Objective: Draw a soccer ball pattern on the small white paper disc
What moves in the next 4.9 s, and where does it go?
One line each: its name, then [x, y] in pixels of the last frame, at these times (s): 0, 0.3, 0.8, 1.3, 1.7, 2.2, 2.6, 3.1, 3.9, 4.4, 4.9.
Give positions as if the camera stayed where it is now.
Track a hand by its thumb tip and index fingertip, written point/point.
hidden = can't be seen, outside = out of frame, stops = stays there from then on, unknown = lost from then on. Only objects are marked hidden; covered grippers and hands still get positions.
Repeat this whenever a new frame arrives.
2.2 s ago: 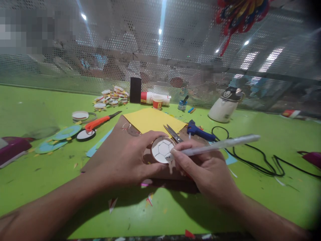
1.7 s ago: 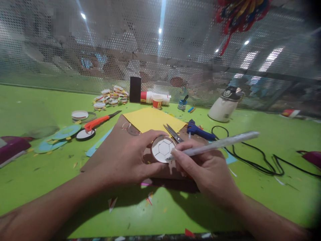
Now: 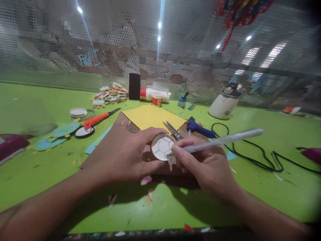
silver-white pen: [215, 143] [215, 144] [211, 143] [211, 143] [214, 143] [211, 143] [209, 143] [212, 143] [208, 143] [205, 145] [211, 149]
left hand: [163, 161]/[169, 140] [164, 160]/[167, 139] [162, 161]/[167, 139] [161, 162]/[167, 141] [163, 162]/[168, 140] [163, 161]/[167, 141] [168, 164]/[168, 144] [165, 162]/[168, 142] [169, 164]/[170, 142] [167, 162]/[170, 141] [170, 167]/[175, 144]
right hand: [172, 149]/[174, 154] [171, 149]/[172, 152] [171, 152]/[173, 158] [170, 152]/[172, 159] [171, 149]/[171, 152] [170, 153]/[171, 159] [170, 153]/[171, 159] [171, 149]/[172, 156] [169, 154]/[169, 159] [167, 156]/[168, 161] [179, 135]/[174, 137]

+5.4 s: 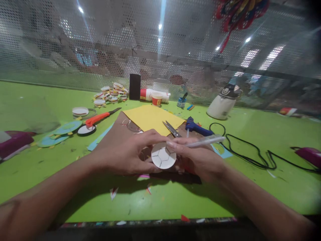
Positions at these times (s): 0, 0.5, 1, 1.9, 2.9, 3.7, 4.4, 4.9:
small white paper disc with soccer ball pattern: [164, 155] [164, 138] [161, 138] [159, 141] stops
silver-white pen: [197, 143] [199, 139] [210, 141] [211, 146] [210, 145] stops
left hand: [163, 167]/[173, 146] [165, 150]/[166, 129] [163, 149]/[164, 127] [159, 150]/[160, 132] stops
right hand: [167, 144]/[164, 150] [171, 137]/[166, 141] [178, 133]/[173, 131] [170, 145]/[169, 148] stops

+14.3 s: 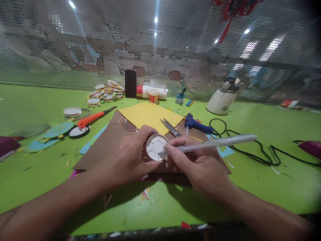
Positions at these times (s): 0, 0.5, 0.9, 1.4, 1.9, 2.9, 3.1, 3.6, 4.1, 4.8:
small white paper disc with soccer ball pattern: [156, 147] [156, 147] [157, 147] [163, 150] [161, 148] [161, 143] [160, 141] [161, 142] [159, 141] [158, 143]
silver-white pen: [208, 145] [206, 143] [216, 141] [206, 149] [208, 147] [206, 143] [203, 143] [207, 144] [209, 149] [222, 144]
left hand: [160, 158]/[157, 141] [162, 158]/[156, 141] [161, 159]/[157, 140] [164, 161]/[170, 137] [162, 160]/[165, 137] [162, 156]/[164, 132] [163, 153]/[160, 129] [161, 155]/[163, 131] [162, 153]/[162, 130] [157, 155]/[163, 133]
right hand: [166, 148]/[166, 153] [166, 149]/[166, 156] [174, 140]/[172, 147] [172, 136]/[168, 135] [170, 141]/[168, 140] [167, 142]/[172, 135] [166, 141]/[172, 134] [168, 139]/[174, 135] [172, 136]/[172, 133] [177, 142]/[169, 150]

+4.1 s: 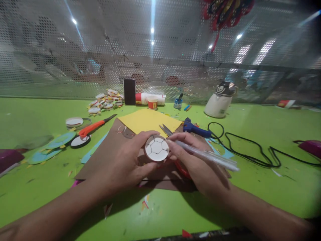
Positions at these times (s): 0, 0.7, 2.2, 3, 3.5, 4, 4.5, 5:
silver-white pen: [205, 154] [214, 150] [208, 150] [208, 149] [207, 149] stops
left hand: [161, 160]/[160, 137] [156, 162]/[161, 140] [154, 165]/[163, 143] [155, 166]/[163, 145] [160, 165]/[163, 146] [158, 165]/[163, 145] [160, 167]/[163, 147] [157, 167]/[163, 145]
right hand: [169, 142]/[170, 139] [173, 149]/[166, 156] [166, 153]/[166, 158] stops

